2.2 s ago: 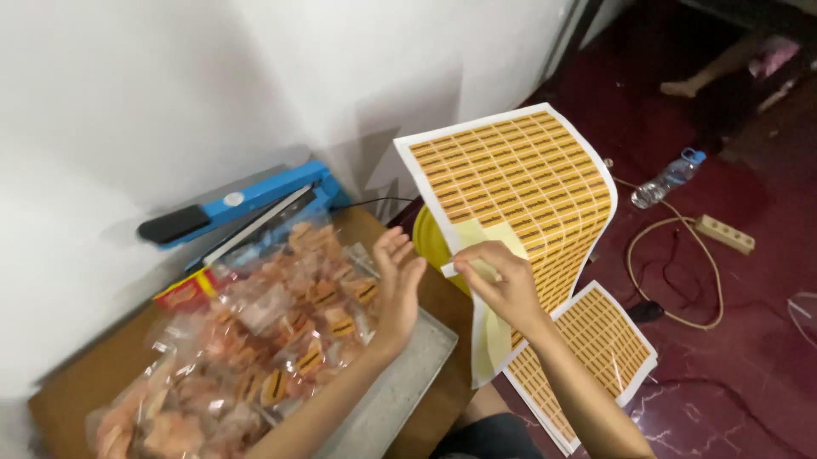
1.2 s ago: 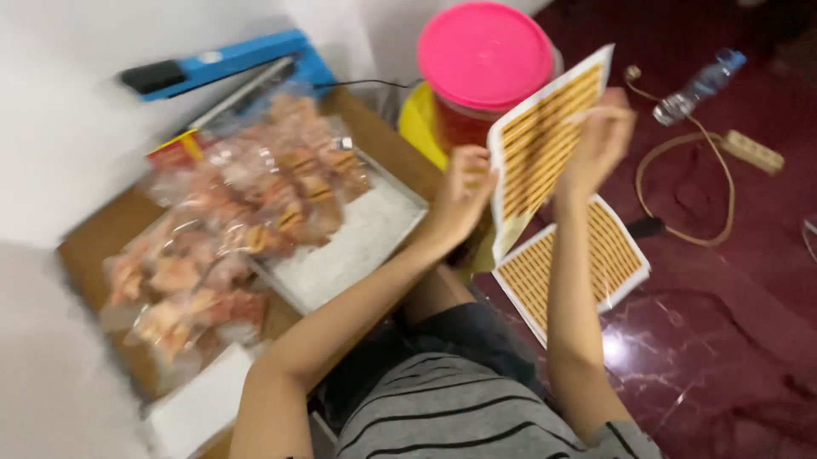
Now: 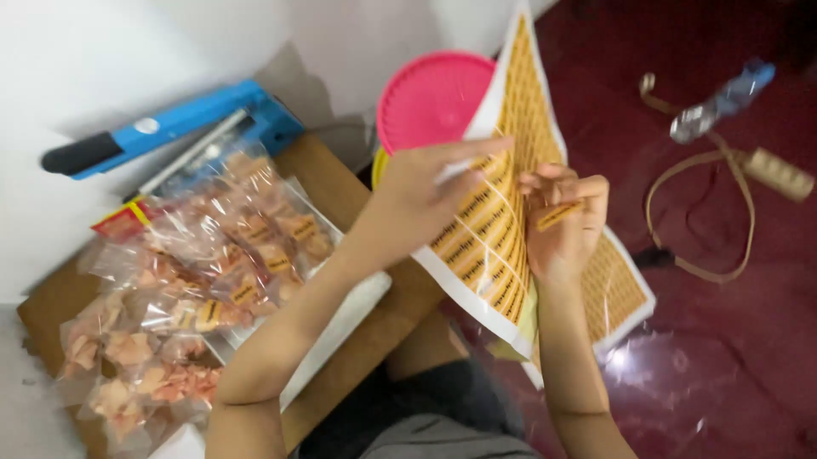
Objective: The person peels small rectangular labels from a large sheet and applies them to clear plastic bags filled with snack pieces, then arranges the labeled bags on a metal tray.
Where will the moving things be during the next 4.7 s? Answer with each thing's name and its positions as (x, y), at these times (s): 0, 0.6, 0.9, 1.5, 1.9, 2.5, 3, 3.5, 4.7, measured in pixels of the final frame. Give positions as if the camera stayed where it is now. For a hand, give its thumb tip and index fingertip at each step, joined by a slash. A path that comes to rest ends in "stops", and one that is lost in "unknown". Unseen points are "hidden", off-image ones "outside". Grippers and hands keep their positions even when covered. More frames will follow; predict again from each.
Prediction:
large sheet of orange labels: (500, 217) (441, 108) (450, 117) (440, 103) stops
small orange label: (560, 214) (398, 164) (382, 171) (321, 223) (155, 402) (98, 352) (145, 324) (152, 311) (136, 311)
left hand: (483, 173)/(512, 143) (296, 107)/(304, 70) (314, 154)/(297, 120) (306, 197)/(326, 165) (158, 374)/(168, 355) (116, 349)/(99, 313) (126, 329)/(121, 324) (146, 318)/(142, 316) (46, 363)/(38, 362)
right hand: (574, 205)/(566, 196) (406, 149)/(395, 154) (387, 159)/(379, 166) (321, 208)/(313, 203) (118, 414)/(115, 413) (89, 369)/(96, 357) (159, 319)/(144, 315) (171, 307)/(156, 305) (150, 306)/(131, 302)

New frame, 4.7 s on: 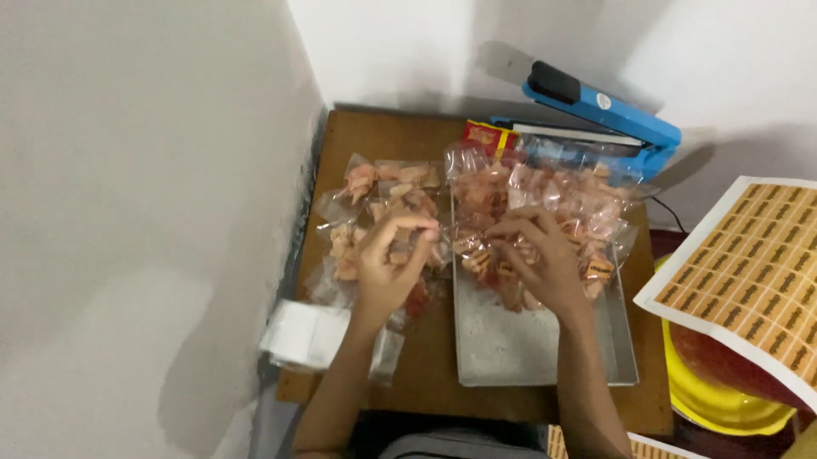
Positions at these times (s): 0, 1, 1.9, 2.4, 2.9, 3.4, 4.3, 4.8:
small orange label: (483, 237) (416, 280) (486, 239) (541, 229) (531, 251) (522, 259) (508, 262) (498, 266)
clear bag of reddish snack pieces: (416, 296) (401, 287) (445, 264) (513, 250) (504, 259) (501, 262) (493, 268) (487, 266)
left hand: (437, 230)/(438, 226) (409, 314)/(379, 278) (455, 285)/(421, 234) (526, 266)/(516, 218) (519, 278)/(503, 235) (515, 277)/(501, 236) (520, 287)/(507, 241) (523, 284)/(510, 241)
right hand: (494, 242)/(490, 229) (408, 315)/(417, 282) (486, 265)/(494, 228) (540, 251)/(549, 224) (529, 252)/(532, 243) (520, 259)/(520, 255) (513, 260)/(511, 256) (500, 267)/(501, 261)

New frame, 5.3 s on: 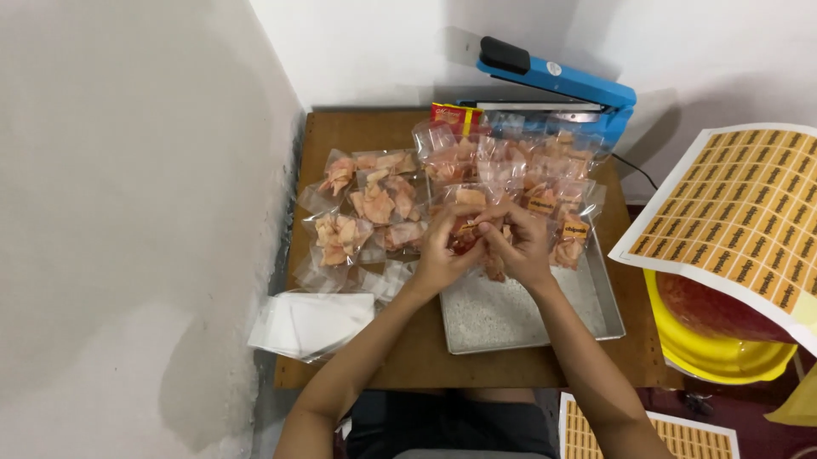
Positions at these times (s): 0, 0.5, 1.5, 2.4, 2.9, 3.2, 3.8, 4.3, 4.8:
clear bag of reddish snack pieces: (466, 229) (467, 223) (460, 223) (465, 220) stops
left hand: (492, 234)/(485, 209) (489, 231)/(486, 204) (482, 224)/(482, 201) (488, 229)/(480, 193) (490, 230)/(482, 197) (489, 228)/(479, 192) (488, 229)/(482, 194) (483, 222)/(474, 189) (483, 224)/(473, 193)
right hand: (480, 222)/(476, 219) (479, 226)/(476, 223) (473, 225)/(473, 223) (470, 222)/(471, 219) (470, 219)/(468, 212) (470, 219)/(468, 212) (475, 215)/(473, 204) (472, 220)/(474, 201) (471, 215)/(472, 196)

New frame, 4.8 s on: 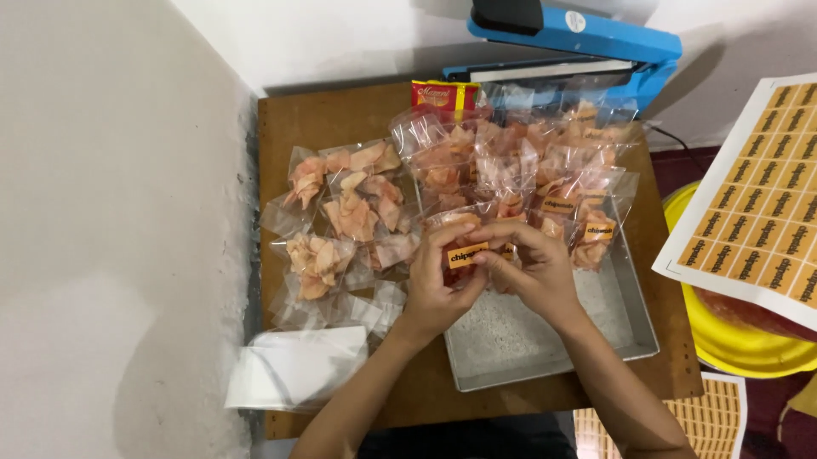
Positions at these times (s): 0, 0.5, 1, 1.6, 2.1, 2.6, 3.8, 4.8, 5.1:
small orange label: (468, 256) (468, 259) (469, 260) (542, 407) outside outside (458, 272) (458, 266) (460, 261)
clear bag of reddish snack pieces: (460, 252) (460, 254) (460, 254) (539, 412) outside outside (461, 266) (458, 257) (457, 254)
left hand: (487, 258)/(472, 224) (493, 259)/(482, 222) (485, 258)/(480, 222) outside/(590, 407) outside outside (492, 286)/(482, 246) (481, 264)/(479, 236) (479, 257)/(477, 234)
right hand: (472, 252)/(471, 229) (479, 257)/(478, 239) (480, 258)/(479, 243) (548, 410)/(552, 388) outside outside (466, 272)/(461, 265) (469, 263)/(464, 252) (473, 260)/(470, 249)

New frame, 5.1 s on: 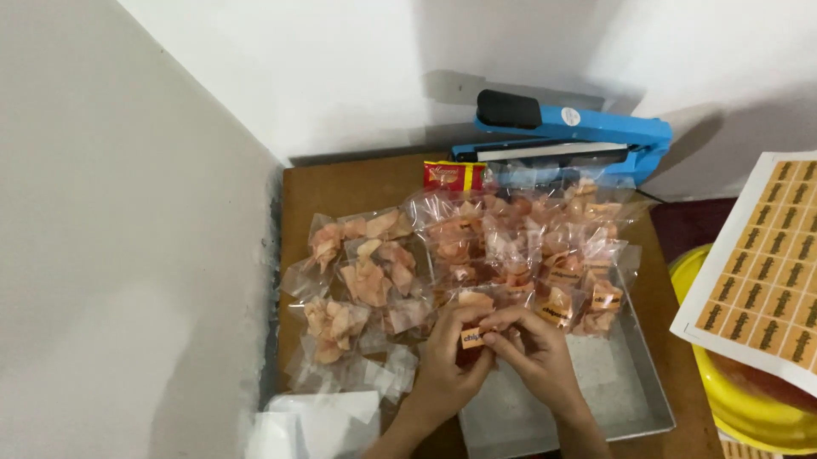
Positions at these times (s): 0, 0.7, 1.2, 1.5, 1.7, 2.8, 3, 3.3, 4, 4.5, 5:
small orange label: (474, 337) (474, 333) (483, 332) (474, 327) (469, 331) outside outside outside outside (537, 458) (432, 453)
clear bag of reddish snack pieces: (471, 331) (474, 332) (477, 323) (465, 315) (462, 319) outside outside outside outside (534, 448) (429, 441)
left hand: (493, 338)/(490, 315) (504, 352)/(495, 311) (503, 355)/(479, 284) (487, 342)/(456, 272) (490, 350)/(455, 271) outside outside outside outside/(594, 447) outside/(566, 429) outside/(450, 420)
right hand: (486, 336)/(483, 324) (483, 333)/(478, 321) (495, 328)/(487, 306) (482, 331)/(473, 309) (474, 329)/(469, 307) outside outside outside outside/(565, 441) (541, 447)/(544, 429) (440, 439)/(434, 418)

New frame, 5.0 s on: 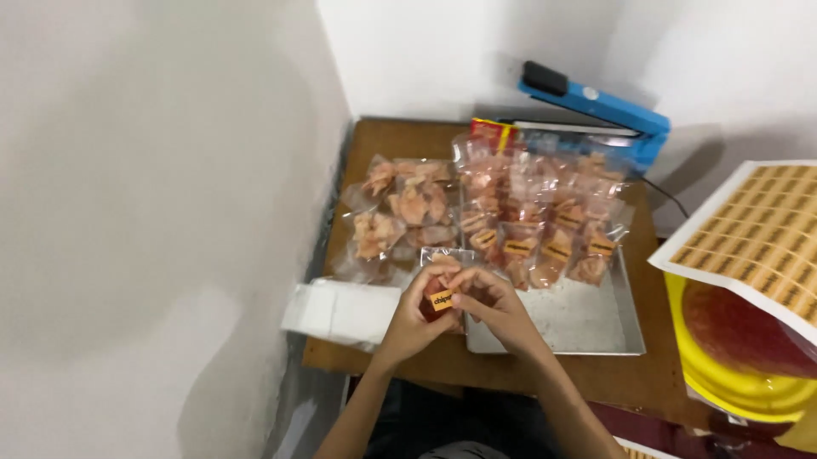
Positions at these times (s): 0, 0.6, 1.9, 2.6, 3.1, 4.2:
small orange label: (444, 300) (512, 254) (500, 227) (500, 226) (504, 223) (531, 392)
clear bag of reddish snack pieces: (443, 291) (510, 246) (497, 215) (499, 215) (503, 214) (534, 380)
left hand: (466, 315)/(463, 266) (522, 265)/(533, 224) (515, 221)/(511, 197) (517, 226)/(518, 200) (525, 237)/(523, 198) (560, 409)/(566, 361)
right hand: (451, 298)/(448, 285) (519, 255)/(521, 247) (509, 235)/(504, 231) (506, 230)/(504, 224) (511, 229)/(509, 220) (527, 398)/(530, 364)

